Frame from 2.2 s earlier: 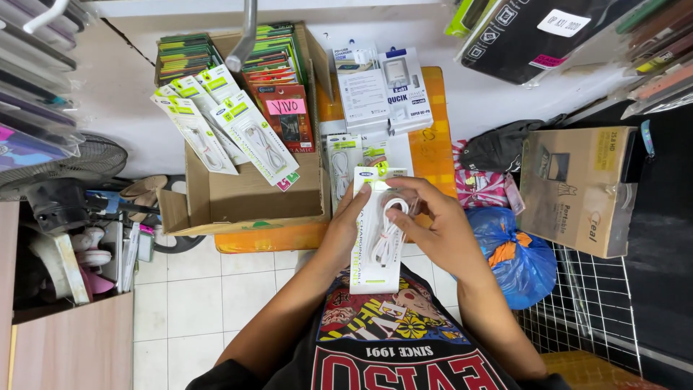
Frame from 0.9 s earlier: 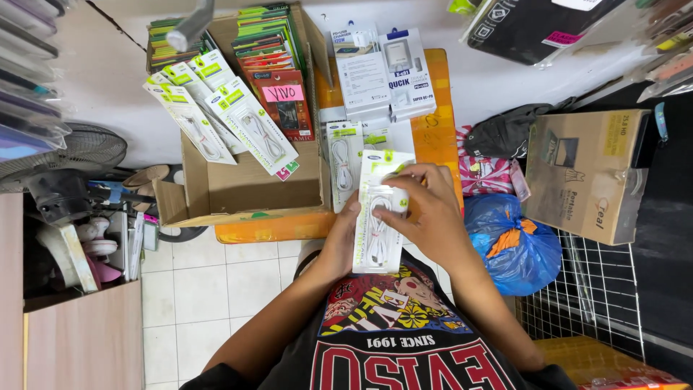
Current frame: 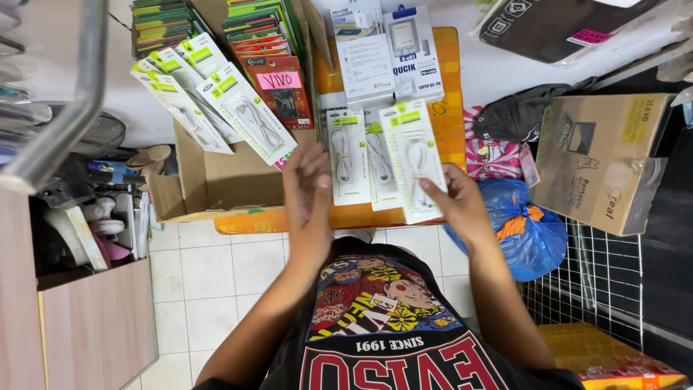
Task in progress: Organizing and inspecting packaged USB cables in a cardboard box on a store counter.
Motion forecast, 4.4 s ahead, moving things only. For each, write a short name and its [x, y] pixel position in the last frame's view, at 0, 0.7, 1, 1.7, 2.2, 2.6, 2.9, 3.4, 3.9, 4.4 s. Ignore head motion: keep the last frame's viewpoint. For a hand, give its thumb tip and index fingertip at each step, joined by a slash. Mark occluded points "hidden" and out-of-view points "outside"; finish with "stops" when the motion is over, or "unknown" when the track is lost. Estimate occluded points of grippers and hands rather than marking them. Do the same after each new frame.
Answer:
white USB cable in white-green blister pack: [415, 161] [437, 174] [430, 174] [400, 167] [383, 162] [380, 164] [378, 163] [365, 159] stops
white USB cable in white-green blister pack: [251, 114] [251, 114] [251, 114] [251, 114] [251, 114] [251, 114] [251, 114] [237, 128] [246, 138] [236, 155]
left hand: [326, 179]/[308, 148] [390, 219]/[399, 191] [390, 210]/[407, 191] [379, 210]/[383, 195] [374, 217]/[373, 202] [373, 213]/[374, 200] [377, 221]/[369, 208] [240, 130]/[220, 104] [230, 116]/[204, 85] [179, 175]/[130, 151]
right hand: [423, 183]/[423, 178] [442, 192]/[442, 188] [434, 193]/[436, 189] [405, 186]/[415, 164] [385, 177]/[402, 165] [383, 177]/[403, 164] [390, 181]/[405, 167] [394, 188]/[407, 174] [369, 191]/[382, 178] [307, 198]/[324, 205]

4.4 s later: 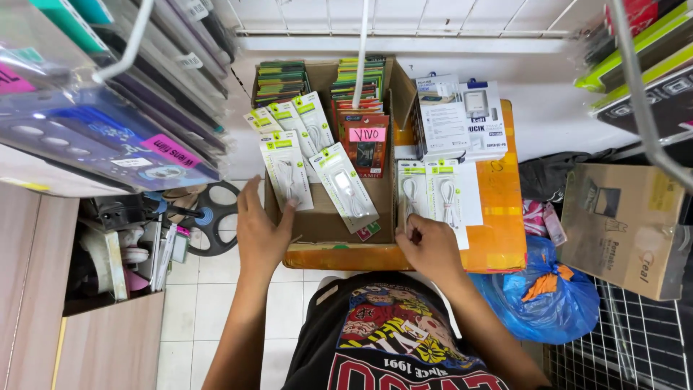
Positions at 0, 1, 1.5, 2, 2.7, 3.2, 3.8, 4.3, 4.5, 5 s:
white USB cable in white-green blister pack: [344, 187] [361, 201] [343, 205] [365, 241] [376, 250] [376, 257] [385, 257] [389, 254] [390, 251] [388, 246]
left hand: [292, 201]/[256, 176] [343, 169]/[337, 167] [315, 178]/[311, 174] [313, 187]/[360, 166] [332, 199]/[379, 175] [340, 203]/[382, 179] [350, 203]/[388, 183] [351, 204]/[389, 182] [352, 201]/[390, 179] [355, 197]/[388, 179]
right hand: [398, 231]/[413, 239] [449, 243]/[459, 261] [392, 226]/[413, 186] [384, 282]/[381, 259] [386, 281]/[399, 263] [377, 267]/[407, 222] [377, 242]/[401, 229] [380, 244]/[403, 232] [382, 239]/[404, 228] [379, 233]/[401, 224]

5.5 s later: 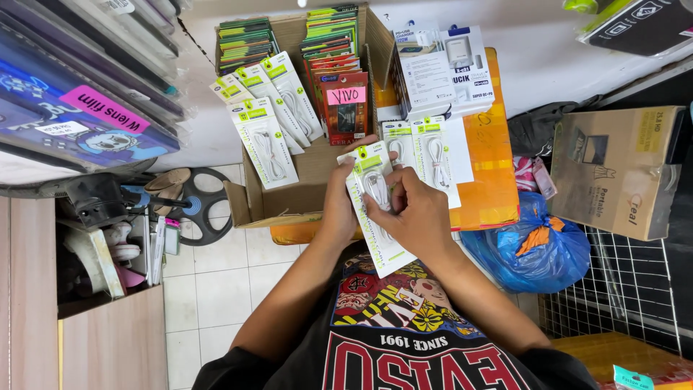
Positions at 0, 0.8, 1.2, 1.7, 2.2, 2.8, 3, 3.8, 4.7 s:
white USB cable in white-green blister pack: [378, 209] [387, 217] [389, 211] [398, 211] [396, 210] [397, 211] [394, 213] [399, 211] [391, 181]
left hand: [340, 157]/[369, 134] [337, 152]/[386, 136] [363, 151]/[397, 164] [367, 142]/[421, 158] [361, 136]/[417, 151] [362, 142]/[406, 145] [360, 143]/[406, 149] [423, 209]/[422, 185] [361, 144]/[412, 144]
right hand: [366, 199]/[390, 186] [367, 178]/[393, 167] [385, 148]/[405, 142] [404, 146]/[410, 142] [403, 130]/[405, 133] [414, 121]/[419, 116] [460, 86]/[464, 77] [464, 142]/[437, 109] [407, 197]/[408, 160]

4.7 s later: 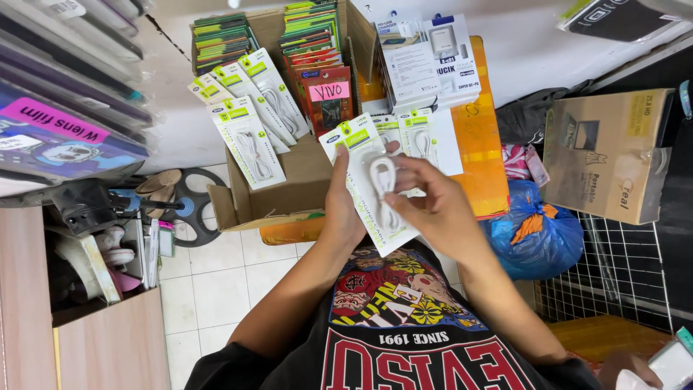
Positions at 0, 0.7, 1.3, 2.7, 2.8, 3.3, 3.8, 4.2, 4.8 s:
white USB cable in white-green blister pack: [371, 185] [484, 142] [547, 142] [441, 148] [433, 149] [382, 149] stops
white USB cable in white-green blister pack: [248, 143] [248, 143] [248, 143] [248, 143] [248, 143] [253, 148] [261, 167] [286, 138] [341, 176]
left hand: [341, 148]/[394, 146] [378, 148]/[386, 129] [403, 147]/[411, 129] [369, 158]/[374, 141] [358, 157]/[362, 142] [249, 135]/[240, 116] [227, 139]/[217, 127] [249, 120]/[234, 114] [277, 131]/[354, 120]
right hand: [389, 201]/[388, 163] [421, 201]/[426, 187] [437, 197]/[438, 182] [406, 170]/[415, 163] [404, 174]/[412, 163] [407, 182]/[414, 179] [419, 185]/[420, 178] [397, 180]/[398, 166] [364, 239]/[363, 210]

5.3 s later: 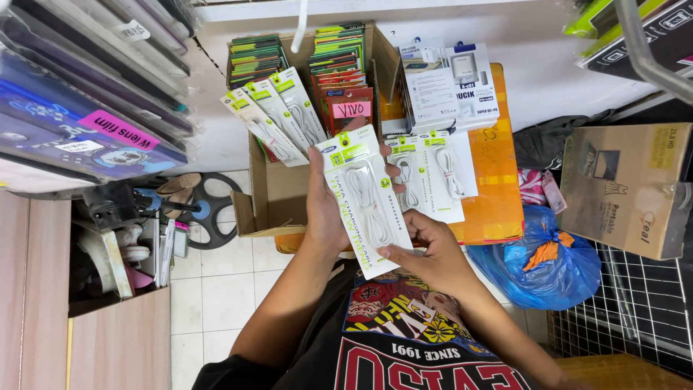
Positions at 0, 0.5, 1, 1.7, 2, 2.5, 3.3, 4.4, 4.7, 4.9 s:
white USB cable in white-green blister pack: [365, 202] [366, 205] [387, 220] [397, 227] [403, 231] [411, 217] [388, 212] [486, 177] [463, 176] [464, 174]
left hand: [307, 147]/[362, 118] [311, 152]/[365, 128] [339, 161]/[402, 160] [370, 180]/[407, 192] [398, 186]/[417, 172] [435, 201]/[425, 153] [343, 151]/[398, 148] [378, 176]/[389, 172] [404, 191]/[410, 190] [399, 191]/[405, 189]
right hand: [384, 253]/[389, 241] [384, 248]/[390, 232] [390, 229]/[407, 215] [390, 190]/[408, 184] [415, 159]/[426, 159] [447, 156]/[422, 153] [436, 207]/[437, 176] [481, 186]/[477, 185] [454, 183]/[452, 184] [451, 184]/[452, 182]

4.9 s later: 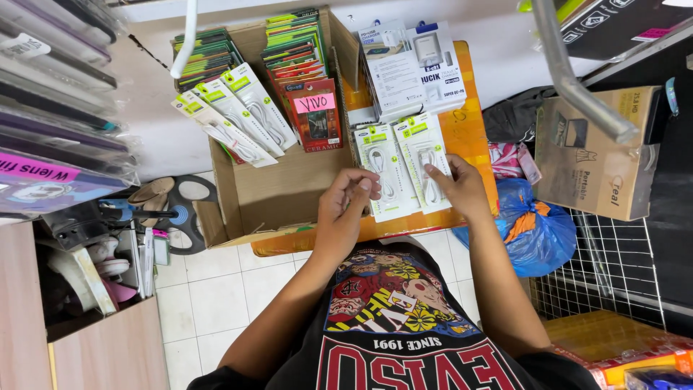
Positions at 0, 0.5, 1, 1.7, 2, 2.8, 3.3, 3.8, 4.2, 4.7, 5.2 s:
white USB cable in white-green blister pack: [426, 164] [414, 168] [409, 171] [369, 188] stops
white USB cable in white-green blister pack: [224, 129] [224, 129] [224, 129] [230, 141] [235, 155] [314, 205] [336, 212] [361, 222] [361, 219] [365, 222] [371, 223]
white USB cable in white-green blister pack: [239, 117] [239, 117] [239, 117] [239, 117] [253, 129] [240, 130] stops
left hand: [368, 184]/[376, 181] [391, 200]/[391, 189] [424, 257]/[429, 245] [205, 128]/[189, 101] [213, 140]/[207, 130] [240, 159]/[278, 116] [258, 168]/[321, 130] [300, 170]/[355, 143] [326, 168]/[356, 138] [349, 163]/[391, 168] [351, 163]/[406, 166]
right hand: [426, 169]/[427, 167] [418, 169]/[431, 163] [421, 171]/[435, 163] [452, 189]/[454, 183] [447, 186]/[449, 183] [352, 254]/[351, 237] [343, 234]/[359, 205] [348, 207]/[364, 183] [349, 195]/[363, 174] [375, 170]/[385, 136] [400, 152]/[400, 143]

